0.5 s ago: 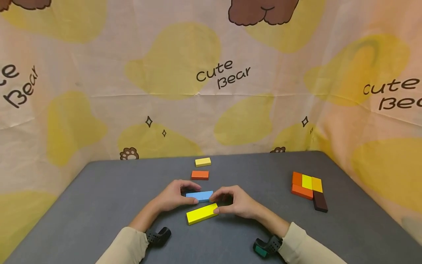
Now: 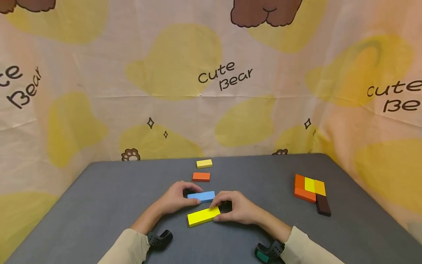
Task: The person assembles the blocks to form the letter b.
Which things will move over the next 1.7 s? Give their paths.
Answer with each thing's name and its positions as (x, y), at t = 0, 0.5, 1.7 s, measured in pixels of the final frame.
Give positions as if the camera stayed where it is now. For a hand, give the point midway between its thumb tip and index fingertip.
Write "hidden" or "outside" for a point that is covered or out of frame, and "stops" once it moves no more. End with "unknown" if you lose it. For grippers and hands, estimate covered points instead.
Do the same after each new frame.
long bright yellow block: (204, 216) (205, 215) (211, 210)

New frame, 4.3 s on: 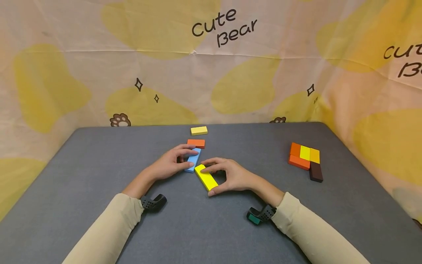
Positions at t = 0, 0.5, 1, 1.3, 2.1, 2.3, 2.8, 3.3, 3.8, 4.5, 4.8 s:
right hand: (202, 183) (203, 185) (203, 184) (202, 184) (202, 183) (202, 183) (201, 183) (200, 183) (201, 174) (201, 177) (200, 178)

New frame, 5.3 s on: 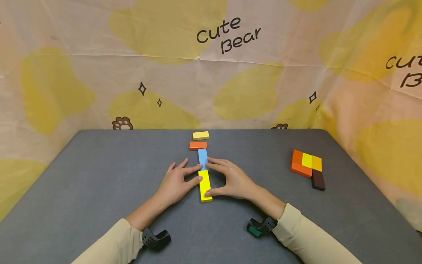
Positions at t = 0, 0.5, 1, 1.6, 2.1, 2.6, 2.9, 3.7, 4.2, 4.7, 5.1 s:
left hand: (199, 172) (198, 172) (198, 171) (198, 172) (198, 172) (197, 166) (190, 145) (193, 143) stops

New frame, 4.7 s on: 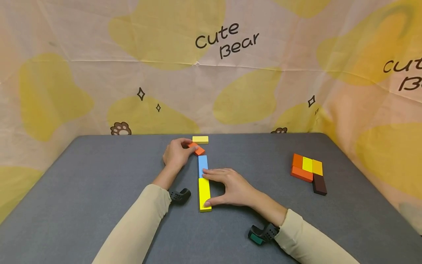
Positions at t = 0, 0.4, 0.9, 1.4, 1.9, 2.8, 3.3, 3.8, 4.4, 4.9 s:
left hand: (192, 144) (193, 145) (197, 146) (197, 146) (198, 147) (192, 141) (190, 134) (196, 136) stops

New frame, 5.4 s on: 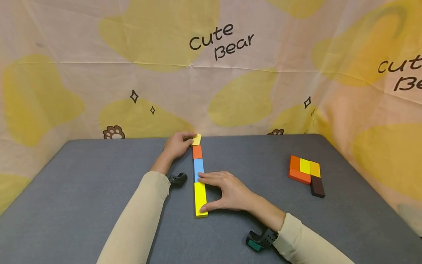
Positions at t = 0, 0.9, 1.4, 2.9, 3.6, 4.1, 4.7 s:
left hand: (192, 137) (194, 139) (196, 142) (197, 140) (196, 145) (197, 159) (197, 158)

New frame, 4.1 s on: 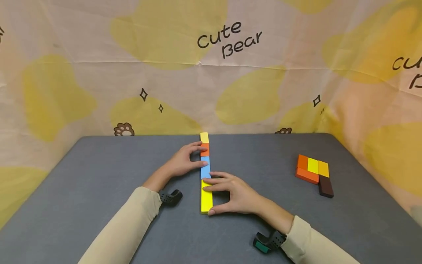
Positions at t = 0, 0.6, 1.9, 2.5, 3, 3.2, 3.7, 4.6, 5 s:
small orange block: (303, 162) (303, 162) (303, 162) (303, 162) (303, 162) (303, 162) (302, 161) (293, 159) (286, 157)
right hand: (202, 201) (202, 199) (235, 157) (268, 145) (288, 147) (290, 151) (296, 160) (286, 159) (278, 157)

